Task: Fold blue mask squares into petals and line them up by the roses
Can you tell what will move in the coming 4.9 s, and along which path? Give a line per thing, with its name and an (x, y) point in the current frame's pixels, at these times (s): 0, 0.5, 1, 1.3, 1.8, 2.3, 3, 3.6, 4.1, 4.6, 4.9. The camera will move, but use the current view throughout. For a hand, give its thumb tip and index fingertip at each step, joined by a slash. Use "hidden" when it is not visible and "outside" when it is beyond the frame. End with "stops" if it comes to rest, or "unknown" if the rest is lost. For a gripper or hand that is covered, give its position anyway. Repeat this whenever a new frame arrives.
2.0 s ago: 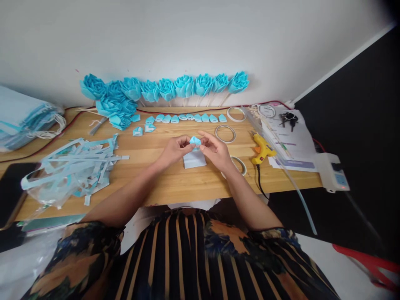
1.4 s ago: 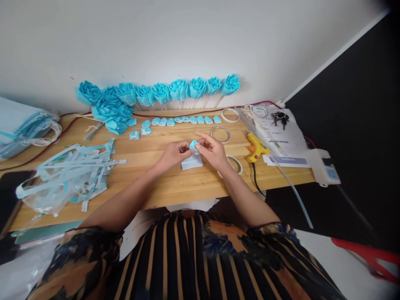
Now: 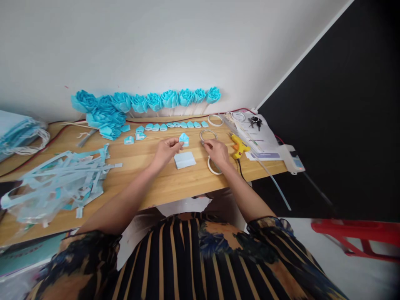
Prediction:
right hand: (205, 144)/(203, 144) (206, 143)/(205, 145) (208, 141)/(206, 143) (203, 138)/(200, 138) (194, 140)/(188, 141) (194, 140)/(187, 139) (192, 142)/(186, 142) (192, 144)/(183, 141) (196, 137)/(191, 126) (189, 143)/(187, 131) (191, 140)/(186, 131)

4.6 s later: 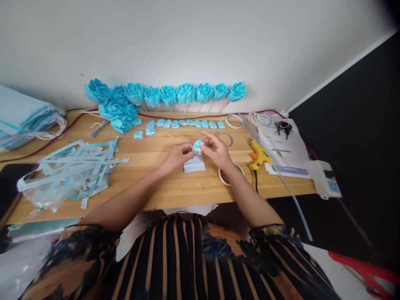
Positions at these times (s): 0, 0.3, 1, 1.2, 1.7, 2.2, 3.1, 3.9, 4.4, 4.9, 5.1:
left hand: (199, 152)/(193, 156) (197, 152)/(190, 156) (195, 149)/(198, 150) (196, 148)/(196, 150) (196, 149)/(195, 151) (198, 150)/(194, 152) (197, 154)/(192, 158) (197, 148)/(194, 152) stops

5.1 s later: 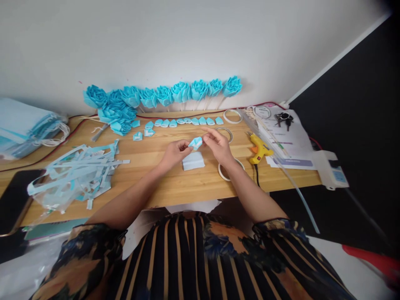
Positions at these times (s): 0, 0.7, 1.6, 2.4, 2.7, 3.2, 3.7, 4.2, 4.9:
folded blue petal: (196, 143) (198, 146) (198, 145) (193, 138) (179, 127) (172, 134) stops
left hand: (193, 148)/(190, 151) (194, 151)/(192, 154) (196, 150)/(192, 153) (192, 143)/(188, 146) (178, 132)/(175, 139) (150, 124)/(155, 132) (146, 138)/(152, 135) (137, 129)/(139, 130) (142, 137)/(144, 134)
right hand: (203, 138)/(199, 128) (203, 138)/(198, 129) (197, 145)/(195, 132) (210, 132)/(206, 126) (210, 132)/(206, 128) (211, 131)/(207, 128) (210, 132)/(207, 128) stops

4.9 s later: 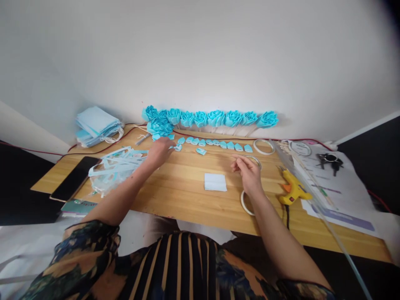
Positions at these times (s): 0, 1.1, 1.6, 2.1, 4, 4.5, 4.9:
left hand: (174, 149)/(176, 147) (193, 155)/(195, 155) (172, 135)/(174, 134) (178, 137)/(177, 137) unknown
right hand: (237, 159)/(233, 156) (237, 159)/(232, 156) (237, 159)/(232, 156) (238, 158)/(232, 156) (248, 172)/(249, 170) (238, 212)/(233, 207) (235, 203)/(227, 198)

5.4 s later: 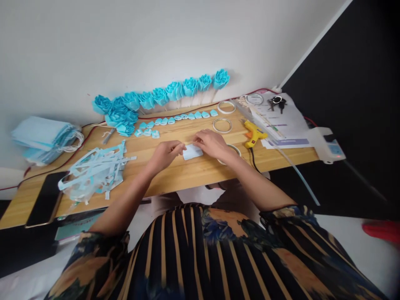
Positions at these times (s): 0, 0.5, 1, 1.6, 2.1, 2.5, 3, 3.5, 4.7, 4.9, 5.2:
light blue mask square: hidden (190, 152) (192, 152) (191, 147) (195, 126) (176, 126) (180, 133) (182, 138) (182, 138) (177, 133) (176, 133)
left hand: (183, 145)/(185, 152) (187, 142)/(191, 144) (192, 147)/(193, 146) (189, 142)/(189, 145) (195, 150)/(194, 154) (169, 124)/(180, 127) (179, 132)/(181, 129) (186, 136)/(187, 135) (183, 133)/(184, 137) (177, 129)/(180, 135) (175, 129)/(179, 134)
right hand: (195, 144)/(194, 143) (193, 154)/(193, 156) (196, 147)/(197, 150) (194, 148)/(197, 152) (198, 128)/(199, 131) (183, 129)/(179, 130) (189, 127)/(186, 121) (186, 131)/(187, 134) (186, 132)/(187, 133) (190, 127)/(187, 121) (188, 134)/(184, 130)

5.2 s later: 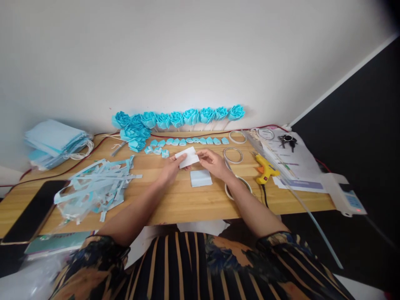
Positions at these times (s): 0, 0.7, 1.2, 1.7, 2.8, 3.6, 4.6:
light blue mask square: (188, 157) (189, 158) (189, 156) (190, 155) (196, 154) stops
left hand: (188, 154)/(190, 159) (191, 156)/(193, 163) (194, 160)/(193, 158) (191, 160)/(190, 152) (197, 161)/(194, 162) (192, 160)/(190, 167) (193, 160)/(190, 168)

